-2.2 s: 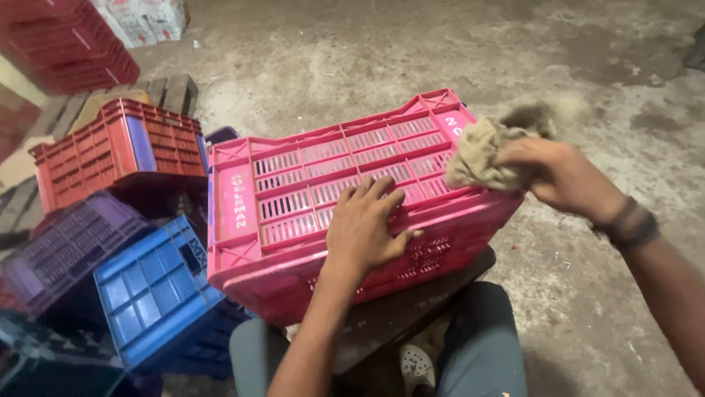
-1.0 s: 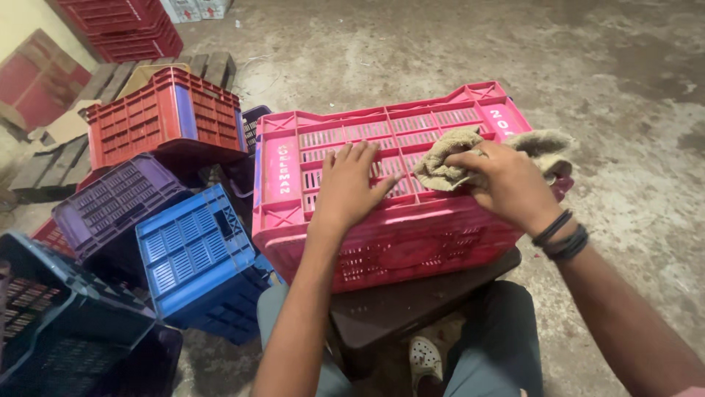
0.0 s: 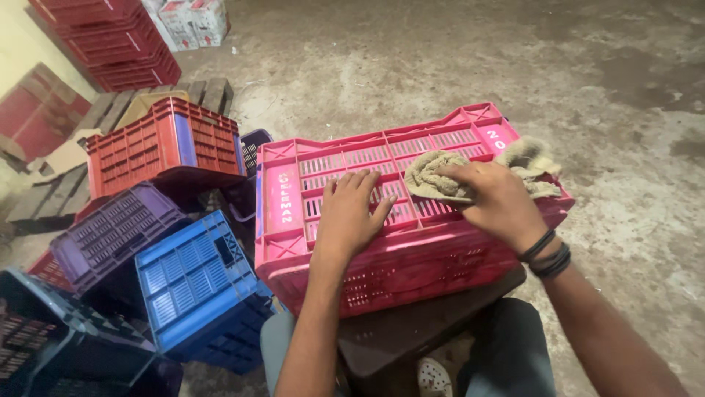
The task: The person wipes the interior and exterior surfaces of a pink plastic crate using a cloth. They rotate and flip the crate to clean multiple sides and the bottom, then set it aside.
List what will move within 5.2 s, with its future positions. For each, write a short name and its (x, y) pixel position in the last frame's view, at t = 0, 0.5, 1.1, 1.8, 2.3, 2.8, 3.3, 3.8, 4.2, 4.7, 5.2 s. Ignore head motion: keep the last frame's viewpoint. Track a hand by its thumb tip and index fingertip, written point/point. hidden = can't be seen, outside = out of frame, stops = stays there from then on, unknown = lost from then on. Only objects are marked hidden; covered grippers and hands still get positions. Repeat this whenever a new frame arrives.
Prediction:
beige cleaning cloth: (468, 176) (444, 129) (464, 178) (444, 131) (450, 145) (468, 141) (495, 160) (440, 137) (470, 188) (424, 131) (446, 201)
left hand: (392, 199)/(375, 173) (392, 199)/(375, 173) (383, 197)/(359, 174) (374, 196)/(360, 175) (378, 201)/(361, 173) (375, 199)/(361, 174) (373, 193)/(361, 174) (371, 193)/(365, 175) (384, 188)/(367, 175) (383, 182)/(358, 156) (359, 174)/(335, 152)
right hand: (465, 206)/(439, 170) (431, 125)/(435, 104) (452, 207)/(437, 183) (417, 153)/(414, 147) (447, 127)/(436, 118) (412, 157)/(413, 150) (505, 167)/(502, 150) (415, 122)/(410, 114) (430, 212)/(424, 196) (374, 126)/(369, 120) (405, 230)/(395, 226)

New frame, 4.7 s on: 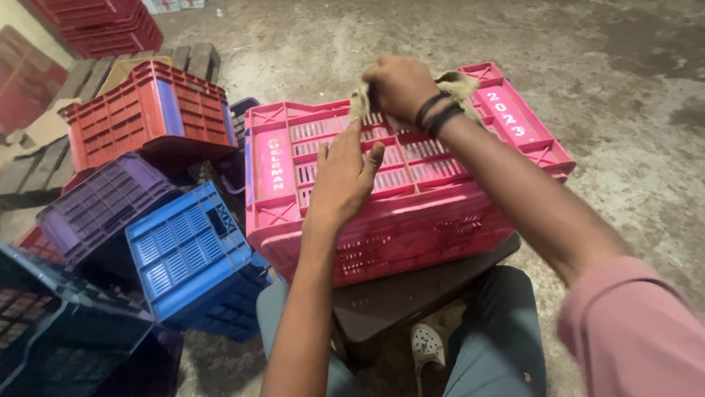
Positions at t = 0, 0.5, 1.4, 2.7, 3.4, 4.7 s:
beige cleaning cloth: (424, 95) (446, 165) (451, 161) (386, 134) (458, 165) (511, 132)
left hand: (380, 146)/(355, 121) (355, 138)/(331, 117) (358, 137)/(317, 109) (349, 132)/(328, 118) (336, 131)/(320, 121) (300, 173)/(254, 141)
right hand: (371, 89)/(366, 83) (404, 197)/(393, 192) (376, 185)/(375, 176) (379, 114)/(372, 108) (476, 175)/(462, 152) (525, 146)/(520, 123)

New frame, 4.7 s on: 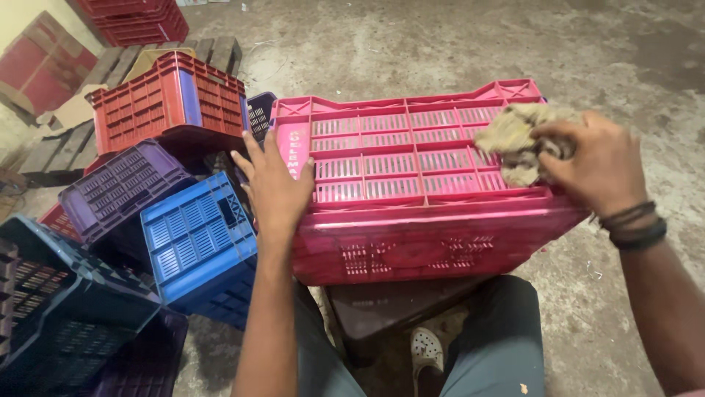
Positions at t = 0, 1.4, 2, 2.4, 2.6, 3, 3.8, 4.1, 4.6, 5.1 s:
pink plastic crate: (419, 185) (413, 187) (422, 176) (411, 175) (417, 173) (407, 174) (401, 181) (396, 180) (387, 177) (395, 183)
beige cleaning cloth: (523, 138) (331, 112) (375, 177) (530, 158) (365, 182) (398, 178) (323, 159) (324, 127) (293, 150) (324, 133)
left hand: (312, 165)/(270, 130) (245, 149)/(255, 126) (250, 136)/(258, 124) (255, 134)/(264, 125) (254, 141)/(265, 128) (205, 163)/(245, 128) (189, 188)/(208, 138) (207, 181)/(214, 136) (202, 187)/(212, 132) (228, 178)/(227, 132)
right hand: (537, 153)/(534, 129) (326, 125)/(322, 112) (387, 220)/(365, 203) (504, 190)/(502, 167) (332, 220)/(320, 206) (389, 218)/(384, 207) (264, 182)/(243, 168) (271, 119)/(272, 111) (286, 164)/(279, 159) (288, 177)/(282, 171)

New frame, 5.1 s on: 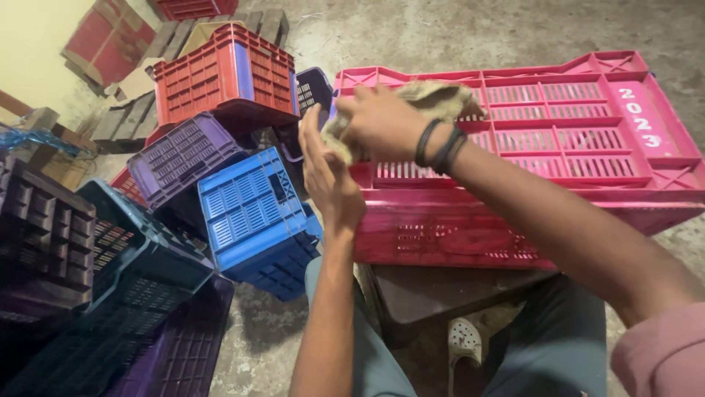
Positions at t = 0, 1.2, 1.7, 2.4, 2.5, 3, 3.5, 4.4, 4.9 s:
beige cleaning cloth: (402, 108) (443, 78) (511, 130) (406, 99) (407, 105) (397, 96) (450, 133) (499, 138) (630, 113)
left hand: (326, 152)/(314, 104) (370, 130)/(344, 133) (337, 147)/(327, 137) (321, 148)/(329, 146) (318, 151)/(327, 145) (319, 149)/(330, 154) (334, 150)/(325, 143) (404, 112)/(386, 102) (400, 115)/(378, 113)
right hand: (361, 154)/(354, 147) (457, 77)/(448, 61) (524, 148)/(527, 123) (344, 105)/(345, 96) (345, 126)/(341, 118) (416, 112)/(405, 92) (414, 173)/(405, 158) (436, 165)/(417, 149) (646, 144)/(644, 118)

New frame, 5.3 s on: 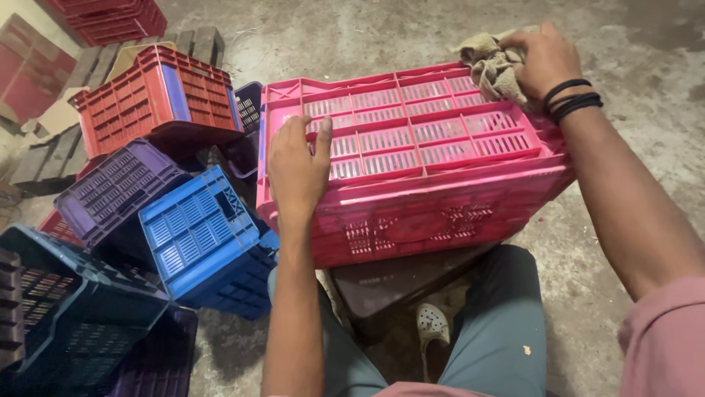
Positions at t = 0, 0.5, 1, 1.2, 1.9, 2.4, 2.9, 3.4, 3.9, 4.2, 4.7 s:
beige cleaning cloth: (496, 68) (541, 124) (457, 69) (381, 93) (361, 110) (308, 97) (332, 105) (306, 136) (407, 80) (380, 126) (538, 110)
left hand: (328, 123)/(310, 125) (324, 125)/(306, 124) (338, 134)/(328, 133) (313, 120)/(290, 98) (226, 133)/(245, 104) (185, 177)/(208, 138) (198, 163)/(233, 139) (194, 167)/(228, 143) (201, 158)/(226, 135) (205, 151)/(235, 142) (200, 146)/(229, 136)
right hand: (520, 65)/(504, 43) (550, 108)/(553, 87) (402, 74)/(393, 68) (313, 117)/(304, 97) (283, 142)/(270, 117) (255, 142)/(247, 120) (270, 114)/(260, 74) (290, 174)/(270, 140) (398, 99)/(393, 66) (331, 167)/(308, 144) (564, 147)/(544, 111)

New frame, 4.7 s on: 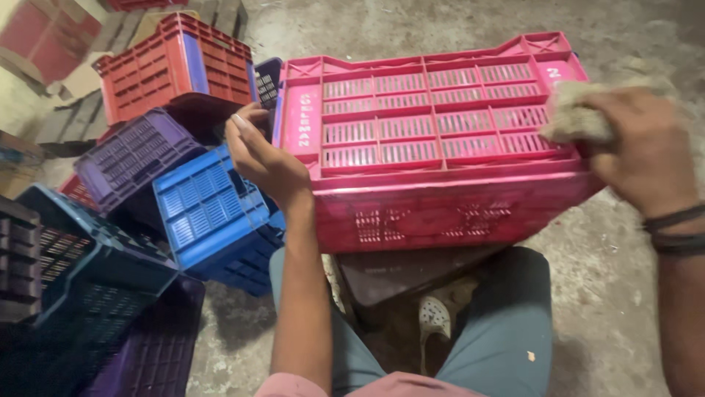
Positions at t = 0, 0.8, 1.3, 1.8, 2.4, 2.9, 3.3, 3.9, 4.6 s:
pink plastic crate: (438, 149) (452, 153) (461, 131) (455, 153) (436, 158) (439, 156) (439, 151) (437, 144) (438, 154)
beige cleaning cloth: (584, 108) (557, 243) (605, 235) outside (633, 83) (570, 123) (539, 68) (560, 82) (584, 118)
left hand: (234, 119)/(261, 112) (302, 209)/(308, 199) (288, 166)/(303, 164) (208, 134)/(259, 123) (293, 120)/(297, 131) (521, 144)/(500, 110) (529, 160)/(501, 119) (512, 193)/(514, 119) (488, 181)/(514, 124)
right hand: (607, 149)/(591, 110) (568, 201)/(564, 190) (654, 174)/(626, 166) outside (644, 65)/(644, 67) (598, 153)/(587, 129) (572, 73)/(567, 53) (572, 96)/(588, 87) (604, 134)/(595, 112)

